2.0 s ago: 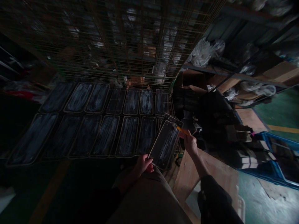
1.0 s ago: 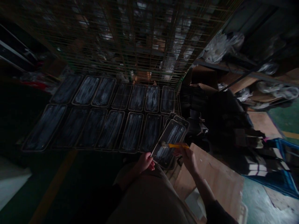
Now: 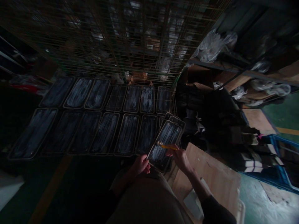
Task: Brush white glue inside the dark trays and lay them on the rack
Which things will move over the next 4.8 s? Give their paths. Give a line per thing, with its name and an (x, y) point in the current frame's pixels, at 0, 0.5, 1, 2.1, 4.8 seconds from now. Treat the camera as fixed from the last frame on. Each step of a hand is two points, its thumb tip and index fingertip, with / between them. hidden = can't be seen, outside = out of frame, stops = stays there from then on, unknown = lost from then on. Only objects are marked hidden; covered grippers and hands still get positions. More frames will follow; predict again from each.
orange-handled glue brush: (168, 147) (173, 134) (169, 147) hidden (217, 218)
left hand: (152, 160)/(148, 162) (153, 161)/(148, 161) (153, 162)/(150, 162) (155, 160)/(154, 153) (161, 171)/(155, 168)
right hand: (172, 147)/(167, 146) (173, 138)/(170, 136) (171, 152)/(166, 148) unknown

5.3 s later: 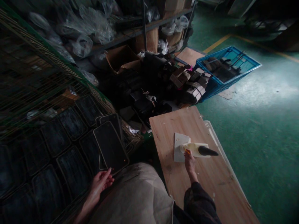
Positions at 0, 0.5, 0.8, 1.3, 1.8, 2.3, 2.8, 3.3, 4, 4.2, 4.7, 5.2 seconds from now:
orange-handled glue brush: (187, 151) (189, 159) (192, 156) (190, 158) (187, 160) (186, 160) (176, 141) (109, 137) (99, 139) (107, 156) (98, 155) (87, 138)
dark rectangular tray: (111, 147) (110, 147) (110, 147) (110, 147) (111, 147) (111, 147) (110, 147) (108, 149) (103, 151) stops
left hand: (114, 169)/(109, 172) (114, 168)/(109, 170) (114, 168)/(109, 171) (115, 168)/(109, 171) (114, 168)/(109, 171) (115, 168)/(110, 171) (110, 165)/(106, 172) (109, 169)/(105, 175) (101, 172)/(101, 177) stops
right hand: (186, 153)/(185, 151) (188, 159)/(188, 158) (195, 156)/(193, 155) (195, 157)/(192, 156) (191, 160)/(188, 159) (190, 158)/(187, 158) (180, 146)/(180, 146) (109, 142)/(110, 137) (100, 143)/(100, 141) (107, 161)/(107, 157) (97, 154)/(100, 153) (85, 141)/(89, 139)

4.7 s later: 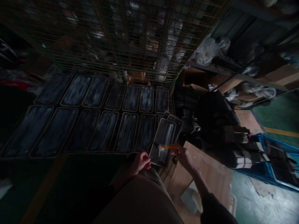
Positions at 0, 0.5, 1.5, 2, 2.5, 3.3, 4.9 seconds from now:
orange-handled glue brush: (169, 147) (167, 128) (163, 162) (176, 126) (173, 146) (171, 168) hidden
dark rectangular tray: (163, 141) (162, 142) (163, 140) (162, 141) (163, 141) (163, 141) (82, 133)
left hand: (153, 157)/(148, 158) (152, 157)/(147, 157) (151, 157)/(147, 157) (152, 157)/(148, 157) (152, 156)/(147, 157) (154, 158)/(150, 158) (56, 152)/(59, 150)
right hand: (173, 148)/(169, 146) (167, 129)/(165, 128) (166, 163)/(162, 161) (176, 128)/(172, 127) (176, 146)/(172, 144) (172, 172)/(167, 168) unknown

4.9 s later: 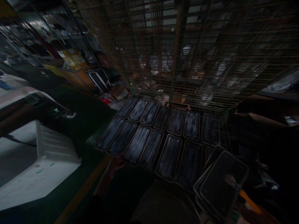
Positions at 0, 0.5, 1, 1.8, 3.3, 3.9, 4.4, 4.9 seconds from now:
orange-handled glue brush: hidden hidden (265, 210) (251, 194) (258, 177) (250, 177) (229, 188) (241, 197)
left hand: (124, 157)/(124, 155) (122, 155)/(121, 153) (170, 179)/(166, 181) (204, 195)/(201, 193) (210, 195)/(204, 193) (211, 195)/(204, 193) (209, 196)/(204, 193) (207, 195)/(205, 193)

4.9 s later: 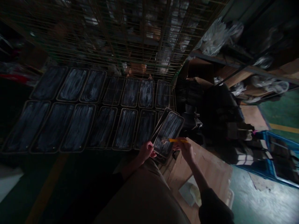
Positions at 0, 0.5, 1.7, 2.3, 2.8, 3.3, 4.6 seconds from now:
orange-handled glue brush: (174, 141) (169, 158) hidden hidden (192, 146) (186, 145) (179, 138)
dark rectangular tray: (168, 134) (168, 133) (170, 133) (119, 84) (113, 90) (113, 93) (113, 93)
dark rectangular tray: hidden hidden (159, 134) (159, 134) (159, 134) (159, 134) (166, 137)
left hand: (155, 148)/(153, 147) (155, 148)/(153, 147) (156, 141)/(159, 134) (106, 96)/(105, 94) (104, 101)/(101, 101) (149, 128)/(147, 129) (153, 145)/(148, 148)
right hand: (179, 140)/(176, 140) (173, 161)/(169, 160) unknown

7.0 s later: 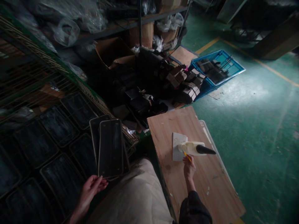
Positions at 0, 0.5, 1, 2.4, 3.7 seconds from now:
orange-handled glue brush: (188, 157) (181, 153) (173, 148) (96, 186) (91, 156)
dark rectangular tray: (111, 148) (111, 148) (109, 149) (101, 150) (100, 150)
left hand: (106, 177)/(99, 179) (106, 177)/(99, 178) (98, 176)/(97, 179) (89, 178)/(92, 180) (87, 179)/(92, 180)

